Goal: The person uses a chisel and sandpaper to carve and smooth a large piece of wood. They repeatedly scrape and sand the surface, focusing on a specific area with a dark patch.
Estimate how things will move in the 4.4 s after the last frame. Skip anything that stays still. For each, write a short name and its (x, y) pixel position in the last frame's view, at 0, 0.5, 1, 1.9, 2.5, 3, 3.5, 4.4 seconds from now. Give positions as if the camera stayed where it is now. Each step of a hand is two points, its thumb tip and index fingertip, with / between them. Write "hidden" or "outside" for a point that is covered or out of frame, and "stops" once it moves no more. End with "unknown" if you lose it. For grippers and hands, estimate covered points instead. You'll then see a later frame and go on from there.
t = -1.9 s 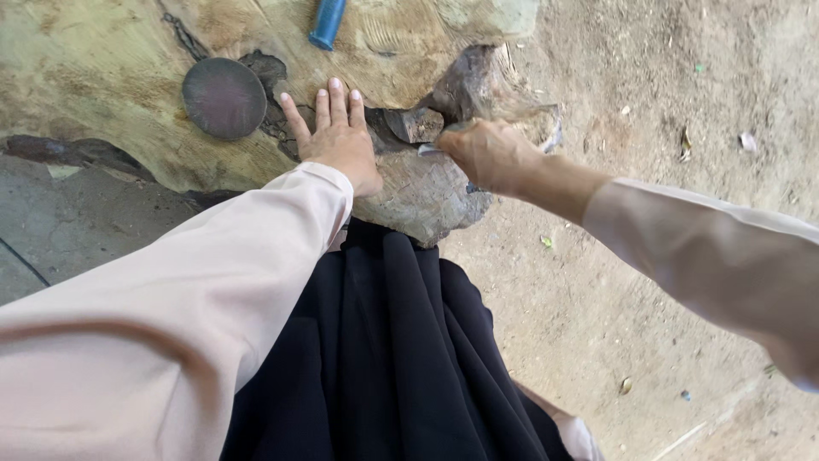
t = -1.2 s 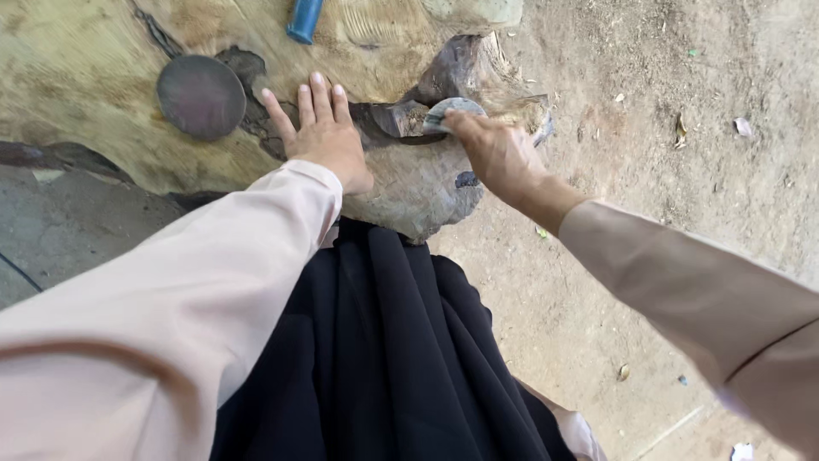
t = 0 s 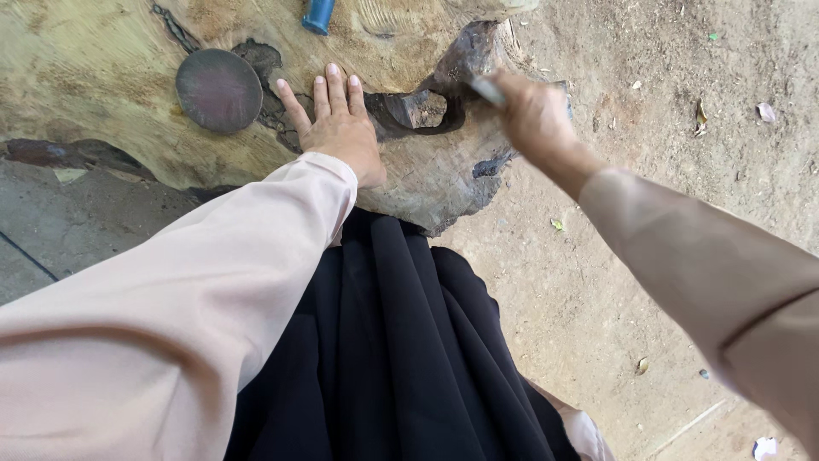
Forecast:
maroon sandpaper disc: (488, 90) (463, 118) (531, 43) (480, 35) (526, 67) (481, 56) (520, 51) hidden
left hand: (362, 171)/(349, 77) (364, 182)/(346, 84) (362, 169)/(343, 85) (361, 175)/(344, 89) stops
right hand: (491, 93)/(481, 90) (494, 88)/(483, 91) (508, 56)/(508, 60) (494, 50)/(488, 64) (523, 52)/(520, 57) (510, 48)/(500, 47) (519, 47)/(518, 45) (487, 81)/(478, 59)

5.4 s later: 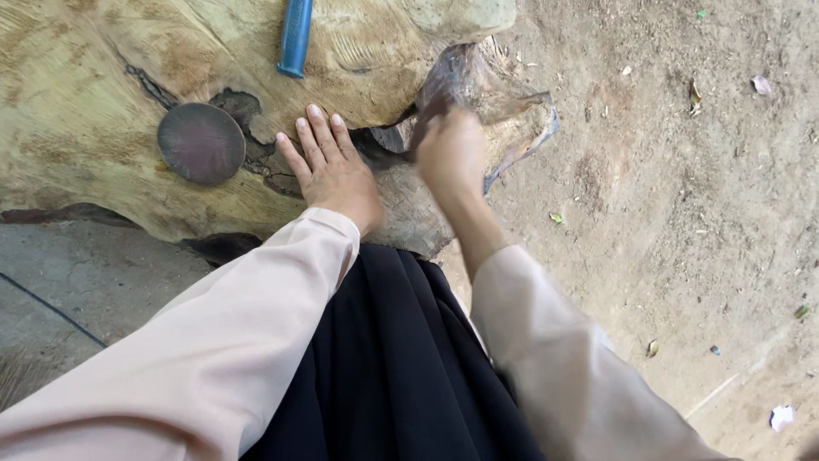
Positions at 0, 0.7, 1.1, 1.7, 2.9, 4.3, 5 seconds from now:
maroon sandpaper disc: (433, 120) (423, 151) (437, 156) (524, 31) (464, 83) (517, 95) (519, 85)
left hand: (362, 202)/(328, 117) (364, 200)/(335, 105) (365, 191)/(336, 101) (364, 201)/(332, 110) (359, 200)/(329, 113) (415, 185)/(367, 86) (297, 79)/(218, 24)
right hand: (440, 103)/(442, 105) (453, 136)/(458, 132) (473, 130)/(474, 130) (515, 41)/(520, 42) (493, 82)/(492, 89) (522, 98)/(518, 96) (504, 68)/(500, 70)

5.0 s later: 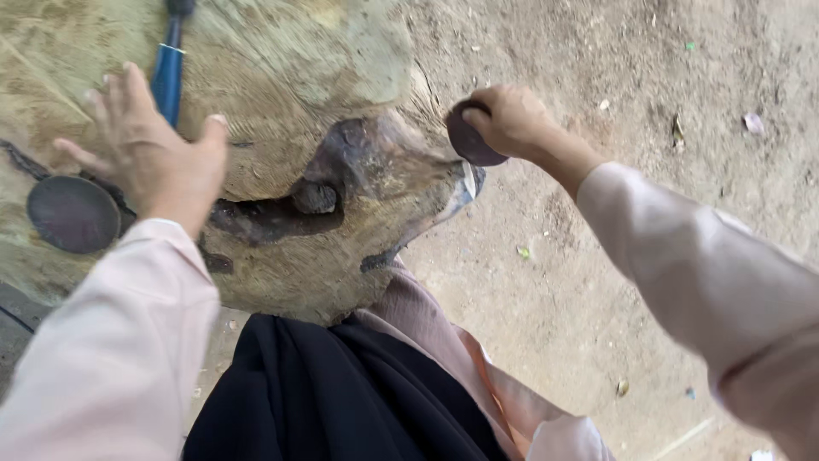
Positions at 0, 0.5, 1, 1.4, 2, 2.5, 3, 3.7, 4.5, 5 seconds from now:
maroon sandpaper disc: (473, 133) (256, 96) (269, 91) stops
blue-handled chisel: (169, 64) (157, 41) (446, 44) (582, 142) (595, 183) (580, 166) (550, 129) (549, 95) (547, 125) (556, 106)
left hand: (227, 123)/(141, 66) (173, 82)/(146, 94) (392, 171)/(364, 97) (323, 175)/(303, 99) (287, 118)/(184, 18) (309, 103)/outside (320, 105)/outside (317, 103)/outside (315, 101)/outside (313, 98)/outside
right hand: (458, 115)/(459, 114) (251, 44)/(276, 34) (417, 78)/(419, 69) (562, 160)/(575, 164) (596, 197)/(594, 175) (602, 164)/(599, 154) (567, 120)/(568, 117) (560, 87)/(557, 89) (555, 129)/(552, 128) (573, 93)/(574, 95)

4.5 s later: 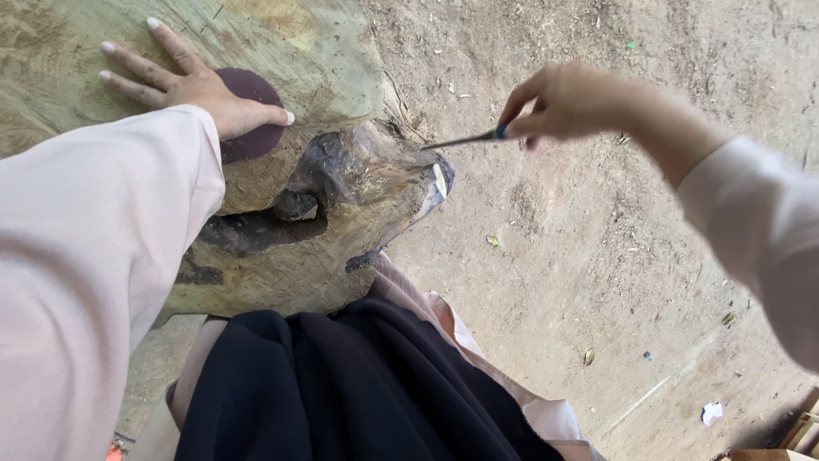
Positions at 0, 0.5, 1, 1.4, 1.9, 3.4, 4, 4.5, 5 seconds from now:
blue-handled chisel: (494, 134) (501, 117) (485, 123) (478, 115) (481, 135) (484, 113) (476, 138) (441, 145) (449, 157)
left hand: (281, 115)/(148, 17) (278, 112)/(145, 17) (272, 114)/(142, 19) (271, 116)/(141, 22) (274, 118)/(141, 24) (269, 118)/(136, 23) (262, 118)/(131, 24) stops
right hand: (503, 136)/(501, 134) (517, 102)/(518, 103) (497, 111)/(496, 115) (492, 99)/(494, 105) (486, 133)/(487, 132) (497, 104)/(495, 109) (475, 143)/(477, 142) (459, 158)/(453, 159) (470, 157)/(455, 160)

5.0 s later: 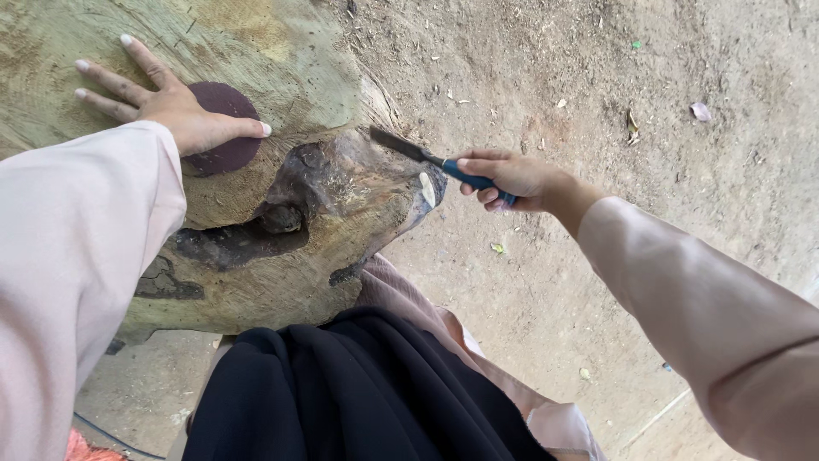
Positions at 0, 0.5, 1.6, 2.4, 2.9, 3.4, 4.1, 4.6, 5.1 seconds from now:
maroon sandpaper disc: (218, 123) (218, 123) (218, 123) (218, 123) (218, 123) (220, 116) (226, 125) (202, 108) outside
blue-handled chisel: (444, 164) (468, 157) (383, 216) (339, 231) (342, 216) (422, 263) (392, 247) (374, 276) (157, 85)
right hand: (466, 163)/(450, 166) (470, 169)/(466, 168) (388, 220)/(392, 209) (334, 222)/(343, 214) (340, 211)/(343, 203) (442, 258)/(439, 239) (412, 240)/(417, 223) (393, 270)/(396, 252) (222, 114)/(220, 76)

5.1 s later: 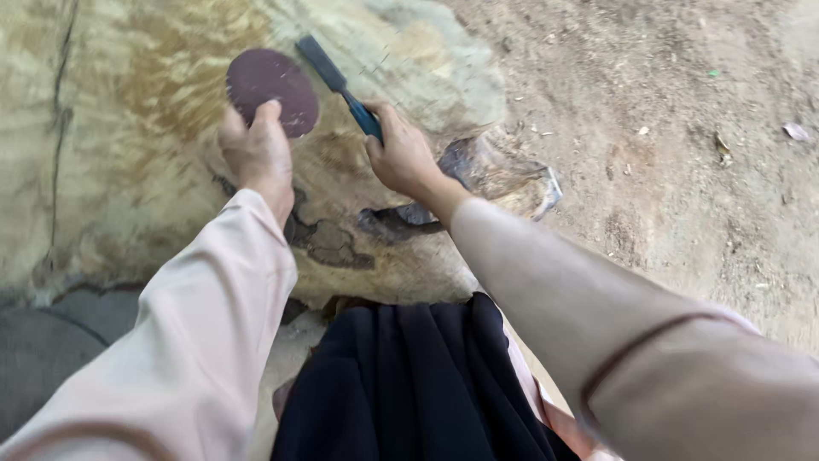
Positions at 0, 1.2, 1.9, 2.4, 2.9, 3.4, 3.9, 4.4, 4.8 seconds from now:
maroon sandpaper disc: (273, 92) (538, 135) (472, 178) (485, 156) (509, 147) (490, 191) (511, 187) (533, 180) (512, 202)
left hand: (276, 101)/(270, 90) (367, 158)/(283, 135) (368, 167)/(280, 140) (365, 169)/(285, 145) (372, 163)/(293, 139) (376, 159)/(299, 133) (380, 154)/(298, 125) (383, 157)/(300, 125) (384, 159)/(307, 127)
right hand: (374, 135)/(374, 108) (533, 156)/(527, 158) (490, 180)/(484, 181) (492, 186)/(487, 185) (502, 180)/(501, 169) (496, 190)/(488, 179) (519, 195)/(527, 193) (528, 194)/(525, 191) (537, 201)/(530, 190)

